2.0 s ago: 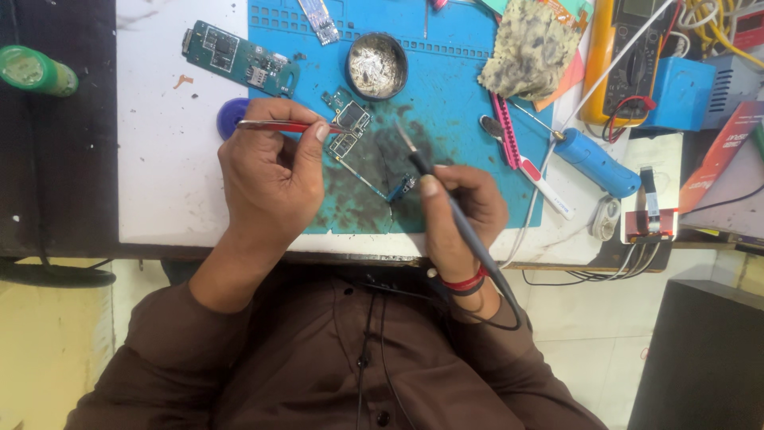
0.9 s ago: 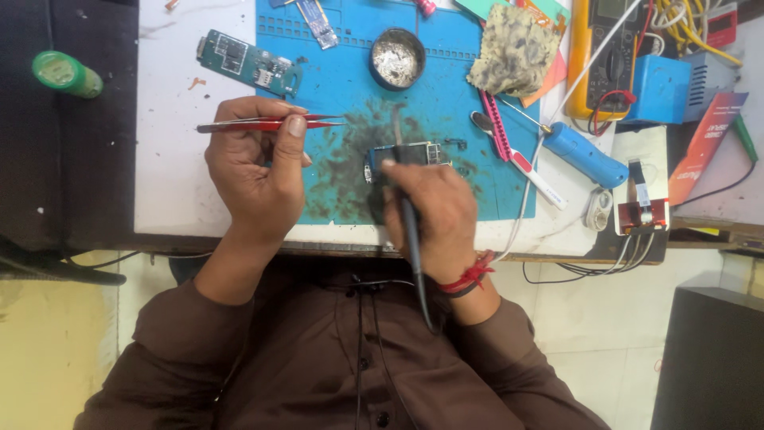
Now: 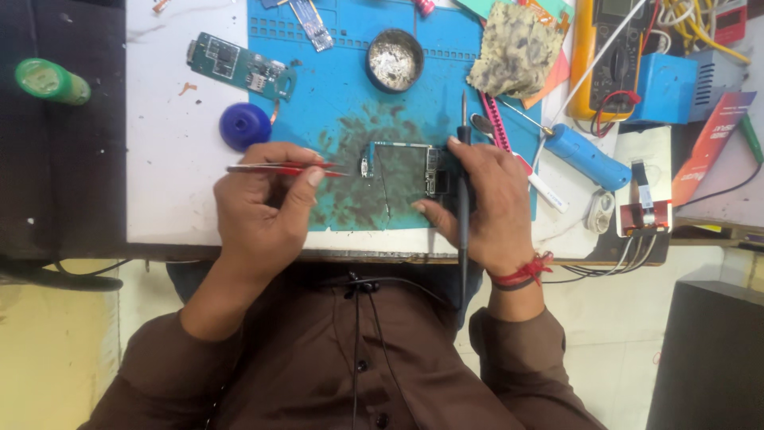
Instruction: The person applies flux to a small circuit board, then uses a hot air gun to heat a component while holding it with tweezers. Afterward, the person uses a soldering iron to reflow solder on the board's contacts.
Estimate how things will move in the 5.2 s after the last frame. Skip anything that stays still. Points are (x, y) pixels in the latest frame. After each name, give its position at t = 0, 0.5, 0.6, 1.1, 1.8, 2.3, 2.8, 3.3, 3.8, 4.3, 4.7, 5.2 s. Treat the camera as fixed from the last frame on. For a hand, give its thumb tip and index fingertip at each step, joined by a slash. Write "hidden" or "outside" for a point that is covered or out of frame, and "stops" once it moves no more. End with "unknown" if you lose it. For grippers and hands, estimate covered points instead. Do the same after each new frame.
red tweezers: (286, 170) (267, 158) (266, 157) (273, 155) stops
dark gray soldering iron: (463, 209) (448, 204) (443, 215) (419, 233) (370, 225) (402, 233) (410, 245) stops
U-shaped phone circuit board: (432, 164) (408, 143) (405, 143) (405, 143) (405, 139) (405, 146) stops
left hand: (315, 171)/(309, 158) (300, 156)/(293, 144) (297, 154)/(290, 140) (303, 148)/(300, 146) stops
right hand: (416, 205)/(451, 142) (402, 183)/(428, 129) (407, 193)/(419, 142) (382, 198)/(394, 183) (334, 210)/(346, 169) (364, 202)/(383, 166) (364, 204)/(375, 196) stops

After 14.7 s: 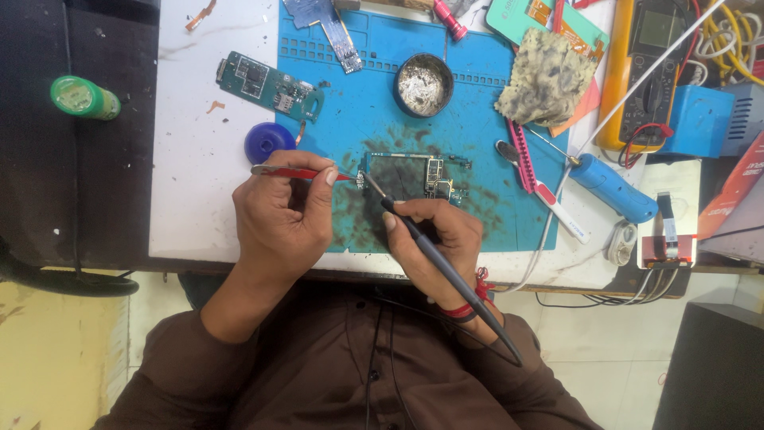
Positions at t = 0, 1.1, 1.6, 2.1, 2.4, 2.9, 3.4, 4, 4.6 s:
dark gray soldering iron: (436, 258) (437, 259) (439, 259) (438, 259) (437, 259) (437, 259) (438, 259) (438, 259) (448, 224)
right hand: (391, 217)/(398, 207) (389, 217)/(397, 208) (394, 218)/(400, 210) (393, 217)/(400, 209) (393, 218)/(400, 210) (392, 219)/(400, 210) (393, 219)/(400, 211) (392, 219)/(398, 212) (420, 197)/(445, 152)

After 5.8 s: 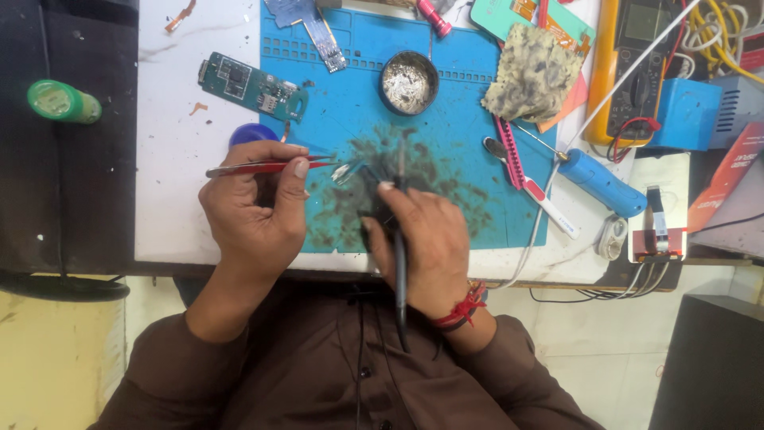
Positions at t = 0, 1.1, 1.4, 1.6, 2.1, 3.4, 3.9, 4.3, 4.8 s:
red tweezers: (270, 167) (316, 173) (314, 171) (313, 170) (314, 172) stops
dark gray soldering iron: (400, 245) (442, 242) stops
U-shaped phone circuit board: (374, 179) (385, 235) stops
left hand: (303, 158)/(298, 153) (343, 165)/(341, 154) stops
right hand: (369, 224)/(387, 183) (401, 205)/(412, 198) stops

